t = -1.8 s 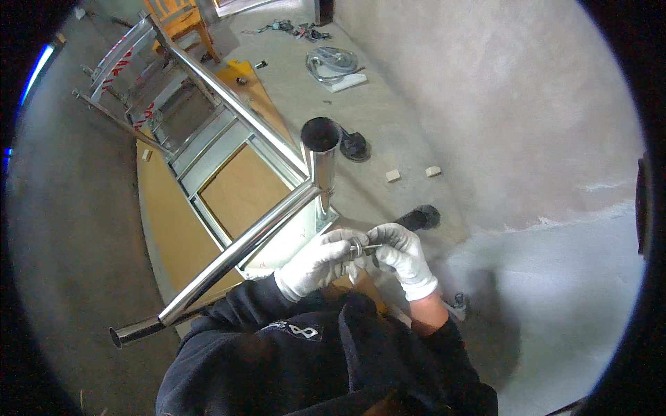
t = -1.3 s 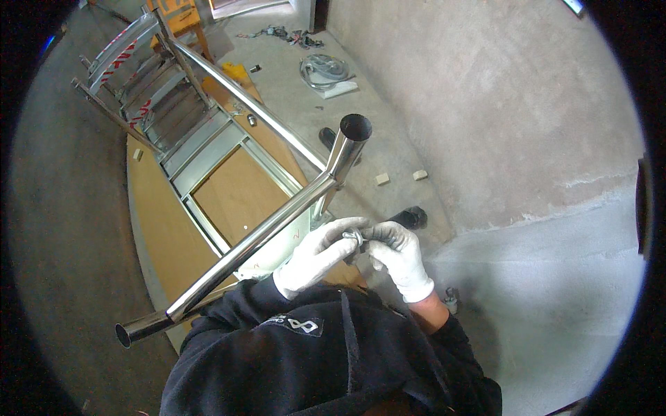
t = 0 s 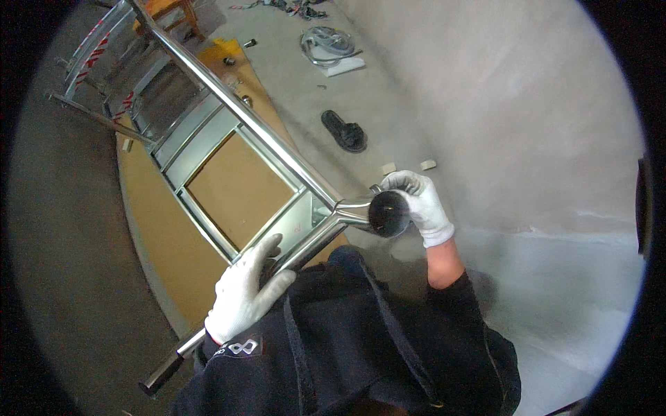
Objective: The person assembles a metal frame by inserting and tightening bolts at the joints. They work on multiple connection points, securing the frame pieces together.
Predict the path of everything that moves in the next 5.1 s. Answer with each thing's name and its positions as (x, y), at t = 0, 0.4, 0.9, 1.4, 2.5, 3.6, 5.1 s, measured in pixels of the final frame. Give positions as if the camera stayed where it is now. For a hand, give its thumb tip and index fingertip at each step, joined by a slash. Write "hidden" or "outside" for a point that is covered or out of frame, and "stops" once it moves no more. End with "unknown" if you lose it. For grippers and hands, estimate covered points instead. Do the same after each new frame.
small steel bolt: (376, 188) (356, 191) (362, 187) (354, 206) hidden (348, 214) hidden
left hand: (291, 277)/(274, 240) (321, 251)/(309, 221) (334, 238)/(323, 216) (338, 240)/(328, 227) (342, 260)/(326, 238) (315, 255)/(314, 232) (336, 264)/(322, 235)
right hand: (387, 195)/(384, 189) (364, 196)/(356, 191) (370, 191)/(366, 187) (367, 205)/(359, 196) (368, 222)/(362, 216) (355, 217)/(349, 210) (374, 227)/(367, 222)

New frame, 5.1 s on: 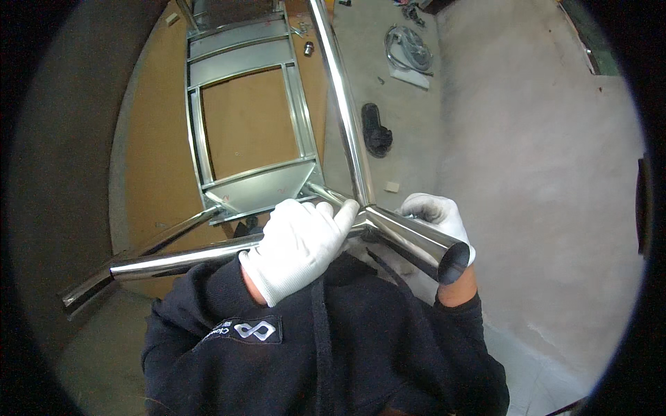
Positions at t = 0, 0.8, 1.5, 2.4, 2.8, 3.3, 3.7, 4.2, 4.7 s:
left hand: (340, 244)/(347, 203) (345, 241)/(348, 209) (344, 243)/(349, 206) (338, 247)/(348, 205) (335, 250)/(347, 205) (339, 248)/(347, 206) (348, 247)/(354, 205) (340, 241)/(353, 208) (331, 234)/(346, 208)
right hand: (402, 224)/(396, 216) (405, 228)/(402, 212) (406, 229)/(401, 212) (397, 225)/(391, 208) (394, 219)/(387, 208) (391, 218)/(382, 208) (390, 217)/(384, 205) (385, 216)/(380, 206) (389, 210)/(378, 206)

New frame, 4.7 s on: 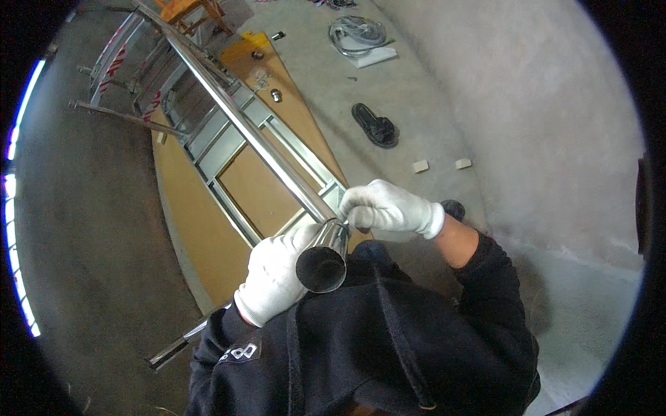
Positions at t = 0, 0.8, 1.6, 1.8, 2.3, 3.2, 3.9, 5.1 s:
small steel bolt: (346, 224) (343, 220) (352, 215) hidden hidden (349, 211) (345, 211) (343, 212)
left hand: (316, 262)/(321, 236) (321, 259)/(323, 231) (339, 246)/(342, 218) (336, 249)/(335, 211) (345, 249)/(340, 206) (337, 246)/(327, 216) (324, 262)/(320, 231) (328, 260)/(324, 229)
right hand: (344, 224)/(344, 221) (348, 226)/(346, 220) (354, 215)/(349, 208) (351, 215)/(343, 206) (353, 215)/(344, 208) (354, 214)/(348, 207) (349, 221)/(347, 213) (352, 219)/(347, 212)

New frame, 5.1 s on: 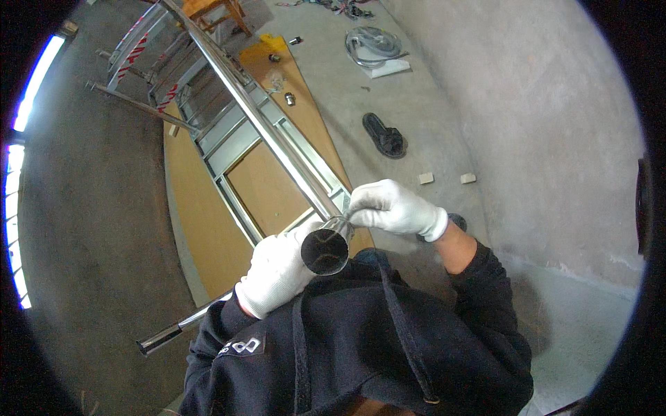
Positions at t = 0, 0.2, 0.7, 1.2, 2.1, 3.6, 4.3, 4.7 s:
left hand: (328, 263)/(327, 233) (325, 263)/(326, 234) (330, 256)/(324, 237) (319, 262)/(323, 235) (327, 264)/(321, 239) (313, 262)/(313, 230) (335, 256)/(325, 234) (341, 253)/(328, 234)
right hand: (354, 226)/(351, 219) (353, 226)/(348, 219) (353, 219)/(344, 209) (355, 225)/(347, 215) (356, 231)/(350, 218) (356, 216)/(345, 208) (365, 221)/(359, 214) (375, 224)/(372, 210)

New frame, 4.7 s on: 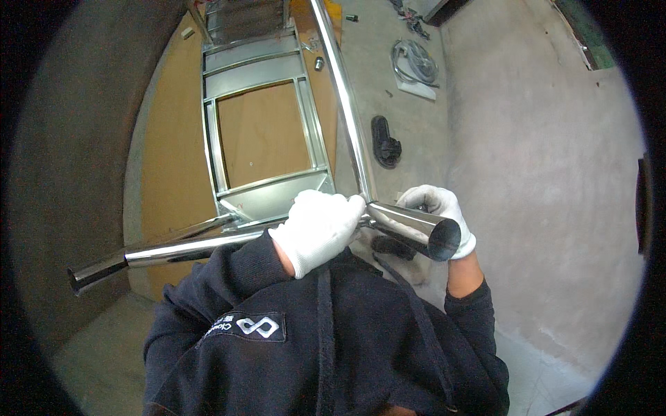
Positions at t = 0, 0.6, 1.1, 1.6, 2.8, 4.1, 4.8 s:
left hand: (353, 234)/(350, 210) (357, 235)/(355, 212) (353, 237)/(351, 210) (342, 238)/(345, 210) (327, 230)/(340, 211) (347, 241)/(379, 197) (357, 231)/(378, 180)
right hand: (401, 219)/(401, 206) (406, 220)/(404, 212) (399, 216)/(397, 212) (388, 213)/(376, 207) (357, 232)/(388, 218) (384, 219)/(409, 203) (414, 208)/(432, 192)

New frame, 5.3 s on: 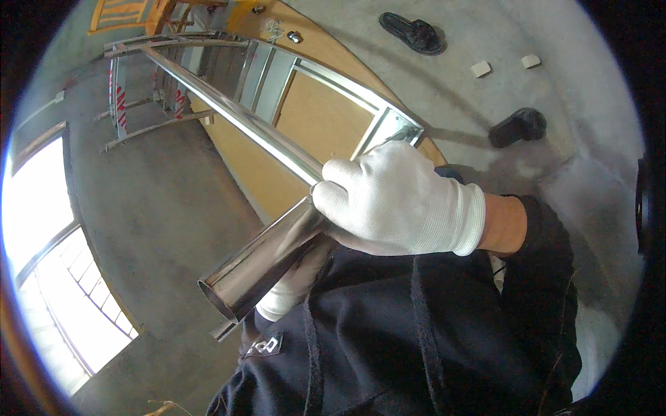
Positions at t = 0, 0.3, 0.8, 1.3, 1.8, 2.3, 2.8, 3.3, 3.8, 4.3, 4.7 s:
small steel bolt: hidden hidden (335, 196) (336, 194) (337, 202) (345, 201) (349, 188) (367, 192) (375, 182) hidden hidden
left hand: (327, 244)/(315, 211) (326, 242)/(315, 214) (334, 238)/(310, 191) (355, 231)/(330, 187) (335, 235)/(326, 194) (341, 234)/(330, 195) (354, 232)/(333, 184) (364, 221)/(349, 193) (369, 218)/(357, 187) (370, 217)/(351, 186) (370, 222)/(353, 203)
right hand: (337, 221)/(341, 199) (338, 216)/(340, 203) (351, 201)/(344, 189) (342, 205)/(351, 185) (346, 207)/(340, 193) (352, 203)/(343, 194) (355, 196)/(348, 182) (374, 193)/(362, 184) (383, 186)/(364, 179) (387, 184)/(382, 175) (389, 183)/(378, 179)

